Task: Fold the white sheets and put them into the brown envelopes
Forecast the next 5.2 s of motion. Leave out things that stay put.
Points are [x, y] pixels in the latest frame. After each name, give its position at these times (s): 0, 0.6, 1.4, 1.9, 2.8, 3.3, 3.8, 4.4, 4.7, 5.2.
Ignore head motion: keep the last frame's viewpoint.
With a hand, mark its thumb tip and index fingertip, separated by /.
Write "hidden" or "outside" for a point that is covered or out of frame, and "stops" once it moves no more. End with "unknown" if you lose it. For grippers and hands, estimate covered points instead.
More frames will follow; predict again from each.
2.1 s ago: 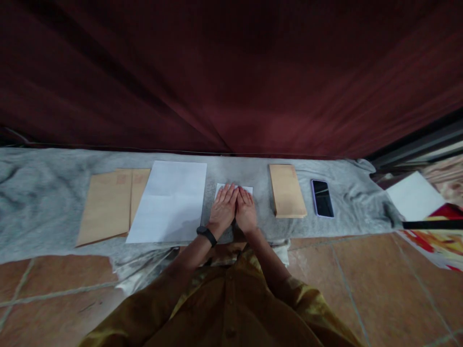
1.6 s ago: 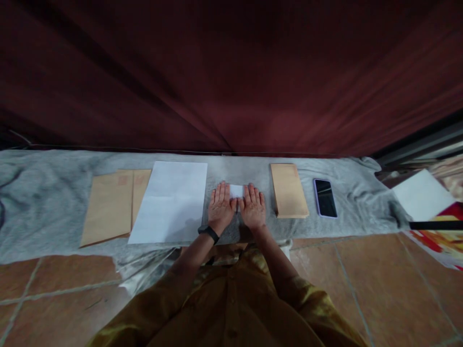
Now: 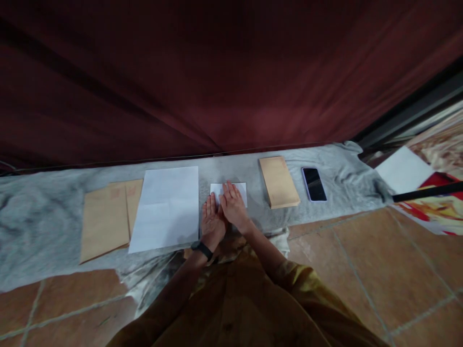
folded white sheet: [229, 196] [228, 196] [228, 195] [230, 197] [229, 196] [228, 195] [217, 191] [232, 205] [234, 199] [235, 200]
left hand: [223, 213]/[221, 198] [224, 211]/[219, 197] [231, 198]/[227, 185] [223, 199]/[215, 187] [221, 201]/[212, 189] [215, 204]/[203, 193] [220, 205]/[219, 194] [235, 221]/[231, 207] [233, 223]/[231, 207] [234, 229]/[234, 212]
right hand: [222, 198]/[225, 186] [234, 199]/[236, 186] [236, 199]/[237, 186] [240, 198]/[241, 186] [246, 193]/[245, 188] [243, 194]/[244, 197] [245, 192]/[239, 191] [246, 199]/[242, 201] [249, 194]/[246, 190] [236, 207]/[239, 191]

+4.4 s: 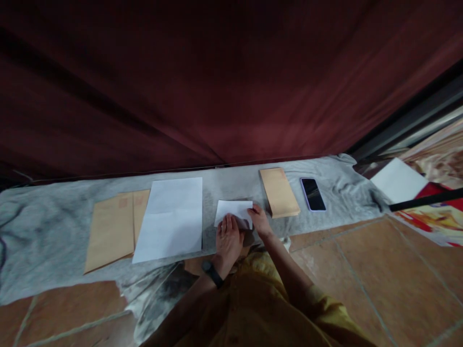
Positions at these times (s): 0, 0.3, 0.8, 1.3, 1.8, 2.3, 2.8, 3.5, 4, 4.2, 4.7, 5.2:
folded white sheet: [234, 214] [236, 208] [238, 208] [239, 209] [238, 210] [238, 210] [238, 209] [238, 210] [238, 209] [239, 210] [239, 211] [237, 204]
left hand: [238, 229]/[234, 215] [236, 231]/[234, 216] [236, 237]/[237, 220] [234, 239]/[233, 221] [230, 239]/[224, 221] [237, 215]/[235, 201] [236, 216]/[236, 203] [229, 218]/[222, 204] [229, 219]/[229, 206] [229, 220]/[229, 207] [232, 226]/[234, 212] [223, 215]/[227, 208]
right hand: [248, 208]/[245, 209] [251, 203]/[248, 199] [239, 215]/[241, 200] [234, 225]/[239, 209] [242, 227]/[249, 210] [243, 225]/[249, 209] [237, 213]/[242, 200] [245, 214]/[254, 201] [255, 212]/[255, 206] [254, 212]/[254, 208] [250, 212]/[253, 214] unknown

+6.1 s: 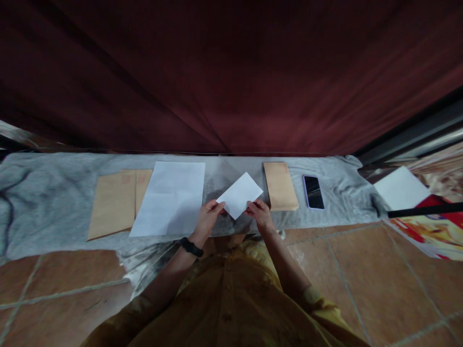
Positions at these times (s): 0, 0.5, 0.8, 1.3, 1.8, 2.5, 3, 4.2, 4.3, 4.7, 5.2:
folded white sheet: [239, 196] [239, 194] [233, 206] [230, 200] [233, 202] [232, 201] [233, 202] [232, 201] [234, 201] [242, 190] [240, 197]
left hand: [227, 203]/[226, 207] [228, 205]/[224, 207] [225, 204]/[222, 201] [219, 202]/[216, 205] [219, 205]/[218, 205] [233, 208]/[230, 194] [222, 209]/[217, 195] [222, 208]/[217, 198] [229, 209]/[226, 199] stops
right hand: [248, 202]/[250, 204] [246, 203]/[245, 202] [244, 202]/[242, 200] [241, 196]/[237, 188] [237, 204]/[241, 192] [240, 204]/[245, 192] [246, 207]/[250, 194] [236, 220]/[240, 205] [238, 217]/[239, 203] [246, 198]/[241, 197] [243, 208]/[235, 213]

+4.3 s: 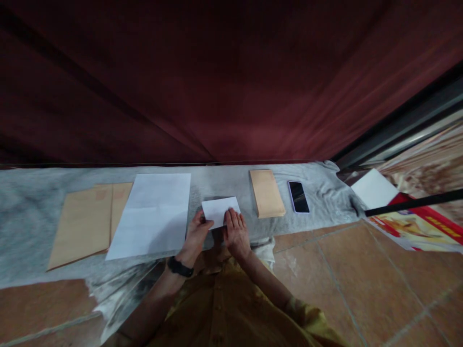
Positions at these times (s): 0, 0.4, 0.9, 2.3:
folded white sheet: [221, 212] [229, 199] [228, 207] [226, 210]
left hand: [216, 220]/[213, 210] [212, 209]/[211, 209] [210, 213]/[212, 207] [221, 216]/[218, 201]
right hand: [226, 229]/[227, 213] [233, 208]/[229, 207] [231, 218]/[223, 224] [228, 215]/[230, 201]

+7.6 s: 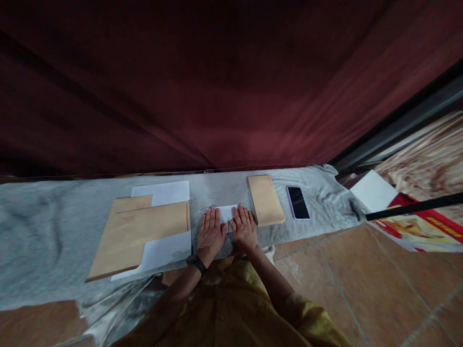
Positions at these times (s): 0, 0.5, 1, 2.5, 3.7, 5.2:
left hand: [224, 225]/[218, 211] [224, 225]/[218, 211] [225, 224]/[217, 210] [219, 237]/[213, 221] [213, 234]/[223, 223] [210, 214]/[207, 214]
right hand: [232, 223]/[234, 209] [231, 222]/[235, 209] [231, 221]/[235, 209] [234, 220]/[242, 206] [229, 233]/[228, 220] [242, 207]/[241, 205]

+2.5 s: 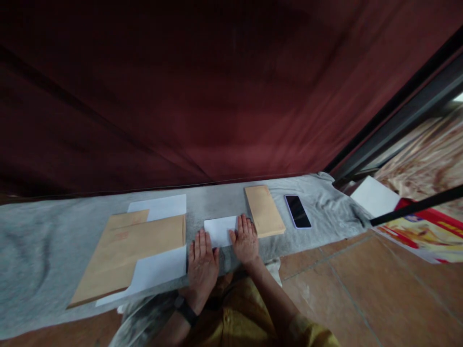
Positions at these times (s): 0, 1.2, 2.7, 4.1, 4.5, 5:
folded white sheet: [222, 231] [223, 229] [223, 221] [224, 235] [224, 235] hidden
left hand: [217, 251]/[210, 233] [210, 249]/[221, 236] [206, 225]/[203, 226] [218, 259]/[212, 238] [208, 262]/[206, 241] [178, 246]/[168, 220]
right hand: [232, 232]/[240, 217] [227, 247]/[226, 232] [238, 216]/[238, 214] [222, 240]/[222, 224] [218, 243]/[222, 225] unknown

